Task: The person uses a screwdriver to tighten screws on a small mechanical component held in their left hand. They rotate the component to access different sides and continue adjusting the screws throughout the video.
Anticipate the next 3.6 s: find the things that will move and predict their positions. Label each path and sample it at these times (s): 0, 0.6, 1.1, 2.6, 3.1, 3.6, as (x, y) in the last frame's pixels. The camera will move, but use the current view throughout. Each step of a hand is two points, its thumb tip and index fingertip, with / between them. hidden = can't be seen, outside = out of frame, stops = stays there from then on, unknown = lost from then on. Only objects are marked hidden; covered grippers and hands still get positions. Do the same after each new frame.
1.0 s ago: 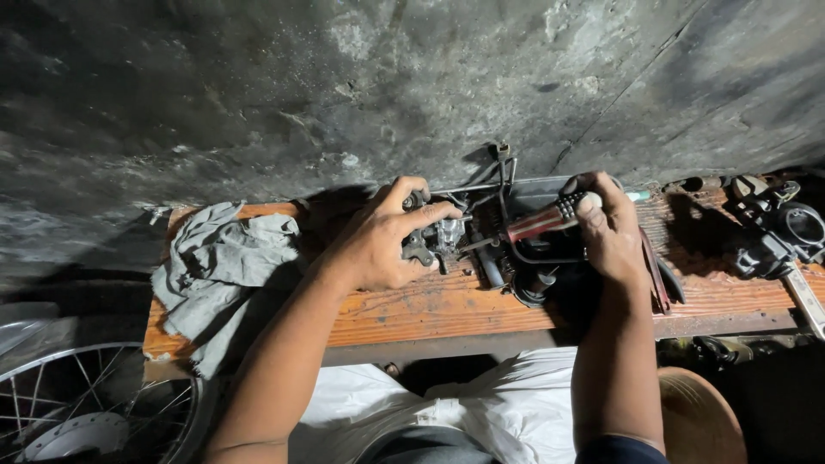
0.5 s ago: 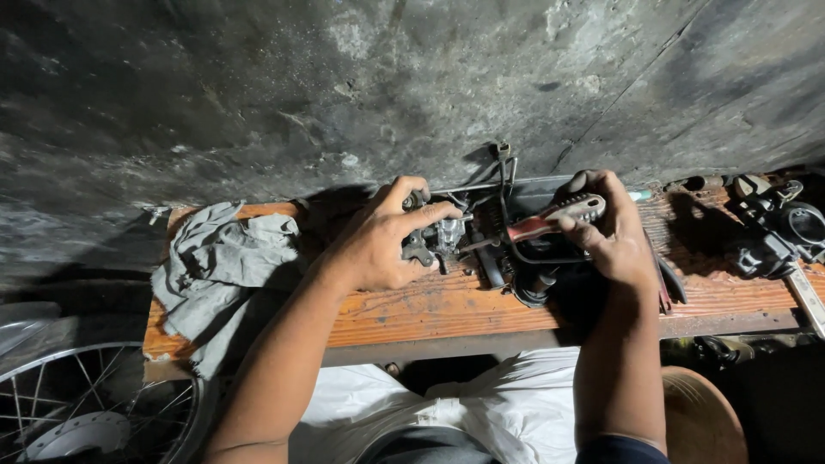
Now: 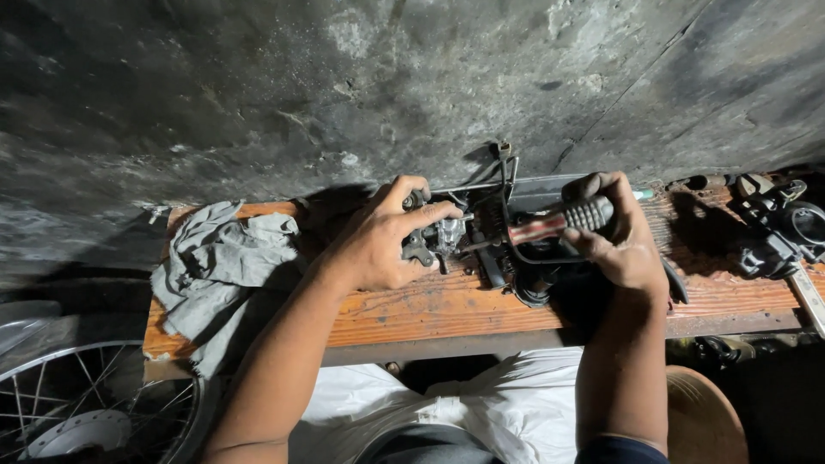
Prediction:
right hand: (561, 235)/(584, 194) (572, 205)/(580, 186) (570, 205)/(577, 191) (564, 236)/(583, 194) (560, 231)/(581, 195) (559, 215)/(578, 195)

